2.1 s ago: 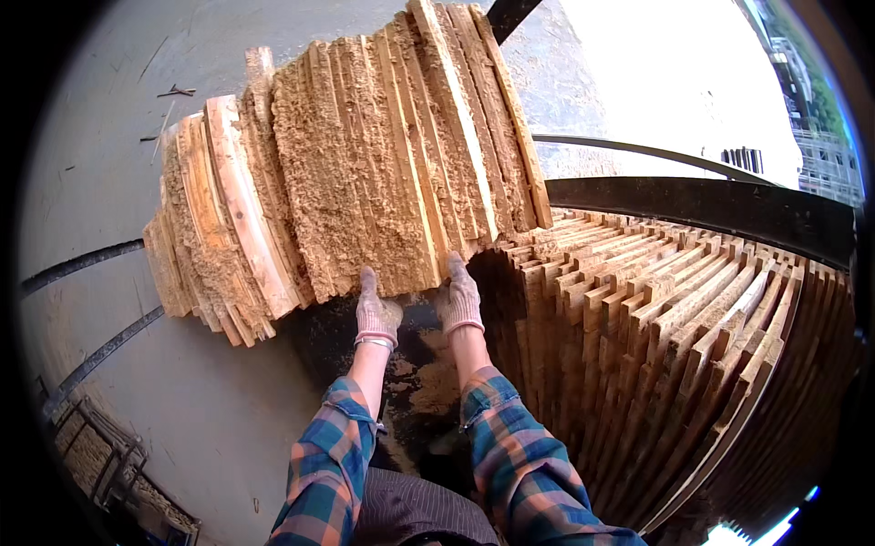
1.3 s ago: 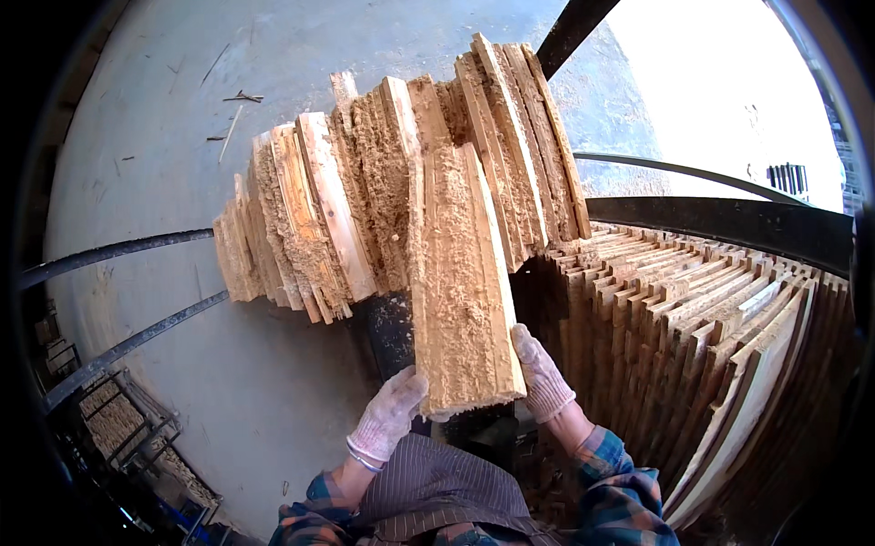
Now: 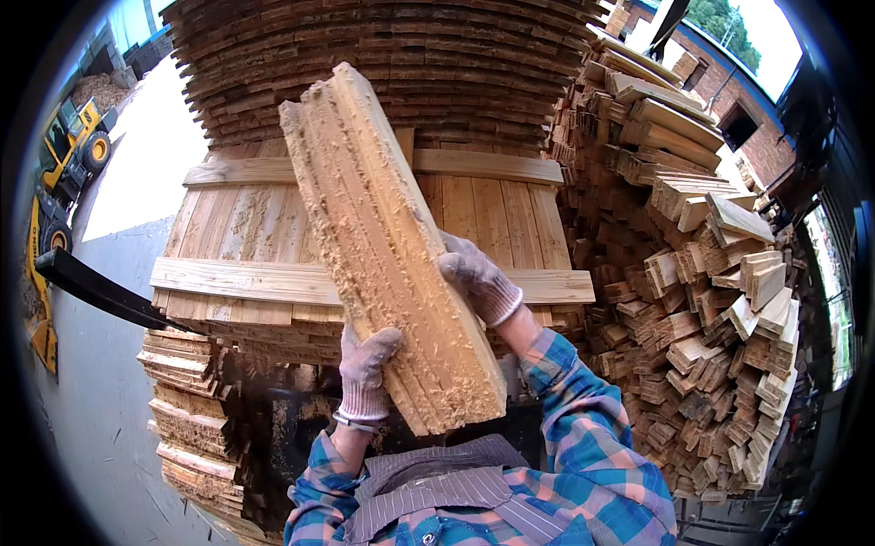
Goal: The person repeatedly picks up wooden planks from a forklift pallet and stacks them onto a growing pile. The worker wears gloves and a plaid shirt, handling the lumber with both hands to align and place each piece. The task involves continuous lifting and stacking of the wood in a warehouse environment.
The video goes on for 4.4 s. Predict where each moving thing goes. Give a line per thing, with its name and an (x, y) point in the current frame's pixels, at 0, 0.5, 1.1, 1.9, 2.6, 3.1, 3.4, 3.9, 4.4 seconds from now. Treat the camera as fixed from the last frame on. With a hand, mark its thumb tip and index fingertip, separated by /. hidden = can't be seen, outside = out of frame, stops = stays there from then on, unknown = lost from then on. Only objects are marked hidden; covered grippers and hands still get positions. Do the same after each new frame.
bundle of sawdust-covered planks: (394, 253) (480, 242) (449, 240) (460, 239) (465, 242) (463, 204) stops
pale wooden plank: hidden hidden hidden hidden hidden (466, 319) (457, 338) (476, 277) (451, 286)
left hand: (380, 332)/(375, 310) (445, 276)/(435, 243) (391, 235)/(361, 215) (386, 237)/(358, 216) (387, 237)/(359, 216) (374, 353)/(387, 336) (376, 339)/(384, 337) (301, 262)/(275, 232) (329, 264)/(308, 244)
right hand: (443, 266)/(413, 242) (562, 231)/(563, 213) (518, 227)/(509, 229) (511, 232)/(536, 209) (498, 212)/(517, 203) (482, 356)/(475, 317) (453, 341)/(460, 320) (516, 305)/(484, 275) (491, 318)/(468, 280)

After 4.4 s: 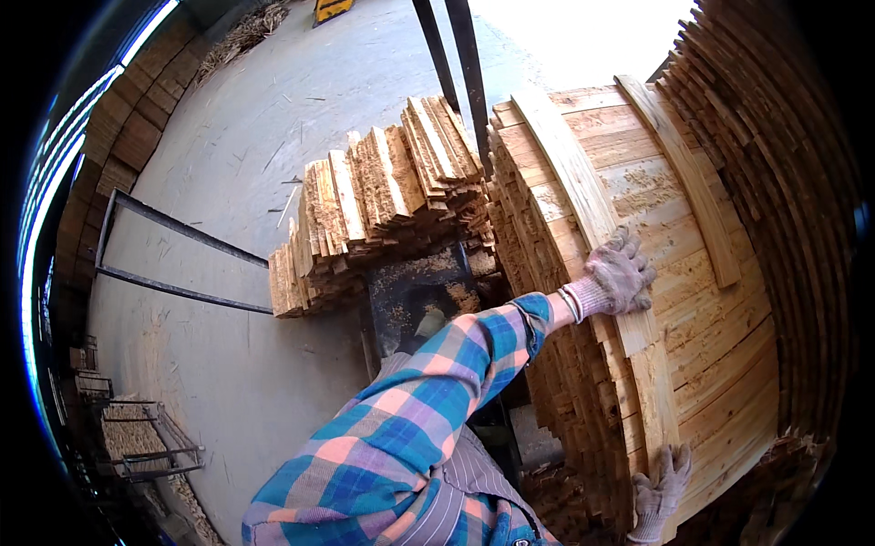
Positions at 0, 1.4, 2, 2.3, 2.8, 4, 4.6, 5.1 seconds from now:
pale wooden plank: (656, 430) hidden (662, 447) stops
bundle of wooden planks: hidden (431, 204) (434, 242) (516, 151) (670, 244) (639, 214) (598, 151) (603, 150)
rough wooden plank: hidden hidden hidden hidden (711, 349) (752, 342) stops
left hand: (646, 306)/(651, 268) (436, 236)/(437, 236) (408, 280)/(416, 279) (463, 214)/(469, 199) (650, 237)/(641, 236) (592, 164)/(585, 148) (590, 114)/(587, 114) (593, 107)/(591, 107)
right hand: (634, 477)/(666, 446) (461, 230)/(468, 232) (430, 253)/(442, 259) (492, 207)/(533, 185) (715, 331)/(725, 324) (669, 305)/(677, 293) (618, 191)/(634, 187) (630, 183)/(646, 178)

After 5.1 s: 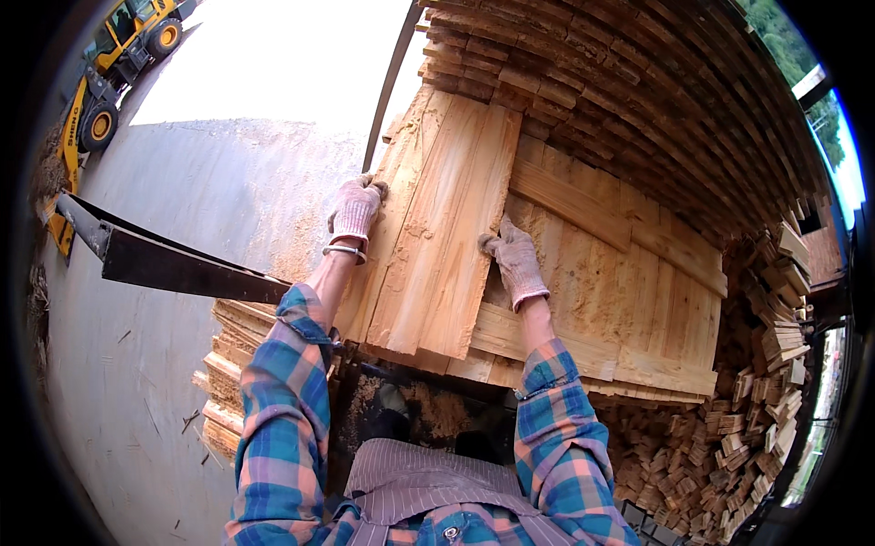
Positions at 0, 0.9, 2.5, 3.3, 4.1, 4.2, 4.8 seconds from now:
bundle of wooden planks: (431, 225) (434, 221) hidden hidden (419, 209) stops
bundle of rough wooden planks: hidden (252, 372) (261, 340) (314, 382) (557, 303) (555, 276) (572, 288)
left hand: (382, 184)/(374, 179) (388, 180)/(351, 176) (285, 364)/(285, 363) (331, 405)/(335, 396) (525, 327)/(527, 315) (515, 278)/(515, 265) (476, 263)/(444, 224)
right hand: (488, 242)/(492, 216) (500, 212)/(493, 202) (312, 345)/(319, 345) (334, 367)/(344, 371) (594, 310)/(582, 296) (588, 288)/(589, 270) (612, 280)/(607, 277)

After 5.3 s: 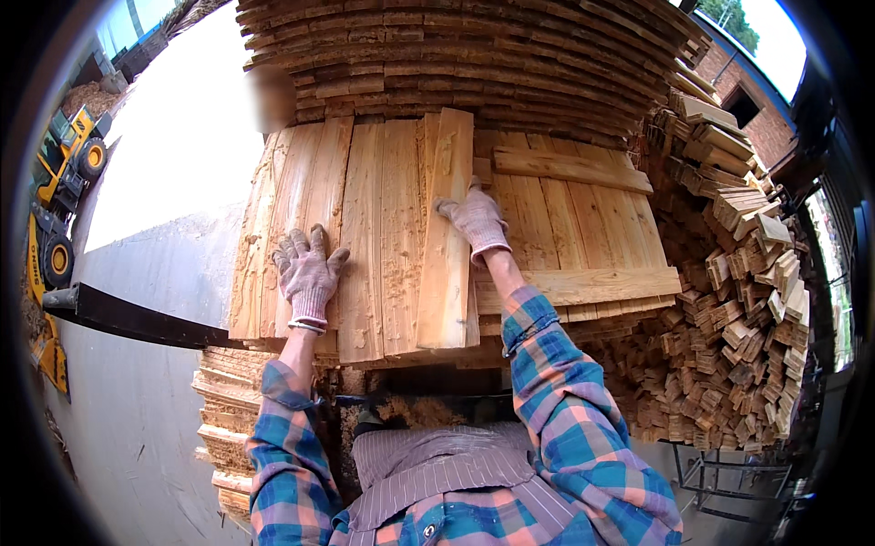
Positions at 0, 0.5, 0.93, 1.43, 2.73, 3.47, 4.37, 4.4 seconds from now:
bundle of rough wooden planks: (417, 235) (426, 234) (436, 232) (426, 236) (448, 213) (428, 234) stops
left hand: (342, 249)/(311, 227) (333, 251)/(304, 228) (335, 253)/(305, 228) (283, 335)/(266, 311) (426, 365)/(395, 359) (316, 437)/(316, 444) (305, 399)/(299, 398) (300, 406)/(297, 405)
right hand: (439, 212)/(462, 189) (471, 228)/(508, 180) (496, 214)/(521, 187) (495, 210)/(509, 190) (509, 190)/(512, 171) (384, 434)/(378, 407) (275, 402)/(257, 371) (275, 403)/(258, 372)

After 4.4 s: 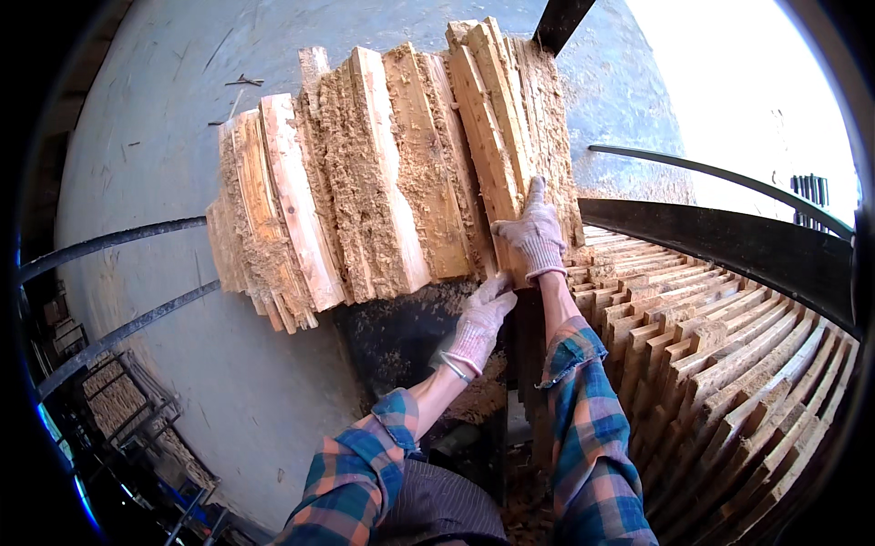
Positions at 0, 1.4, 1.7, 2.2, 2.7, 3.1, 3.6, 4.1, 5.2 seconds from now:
small bundle of wooden planks: (495, 143) hidden hidden outside outside outside outside outside outside
rough wooden plank: hidden hidden hidden hidden hidden hidden hidden outside (807, 433)

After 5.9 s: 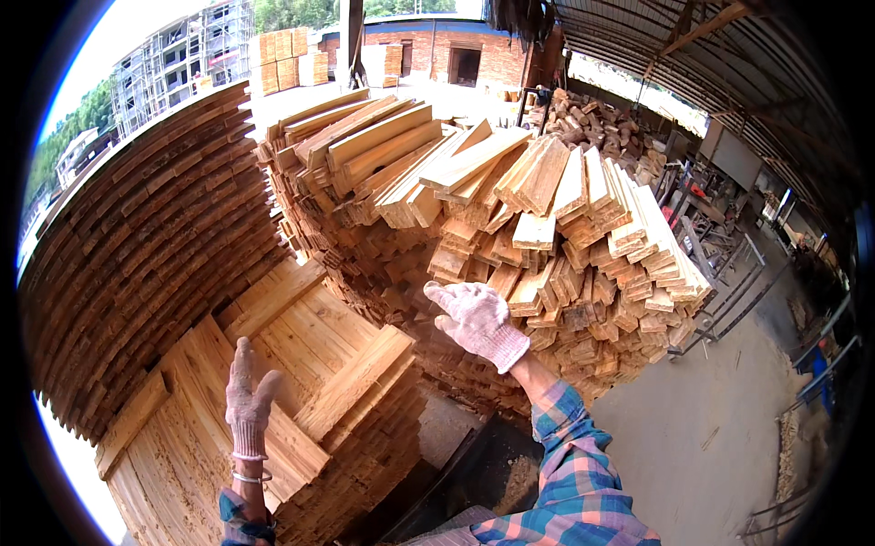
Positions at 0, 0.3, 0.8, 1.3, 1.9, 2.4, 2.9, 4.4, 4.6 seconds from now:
smooth yellowish plank: (476, 160) (476, 160) (487, 152) (422, 240) (173, 513) outside (146, 498) (120, 425) (121, 428)
smooth reddish plank: hidden hidden (494, 166) (408, 225) (177, 519) outside outside (188, 541) (186, 545)
left hand: (274, 377)/(240, 345) (425, 223)/(391, 186) (456, 204)/(451, 166) (369, 339)/(353, 310) outside/(278, 531) outside (199, 545)/(164, 528) (176, 516)/(163, 511) (179, 520)/(165, 514)
right hand: (442, 320)/(430, 288) (504, 258)/(514, 228) (504, 260)/(501, 240) (456, 316)/(464, 285) (211, 506)/(195, 483) outside/(183, 520) (183, 507)/(156, 472) (159, 429)/(128, 399) (150, 429)/(124, 394)

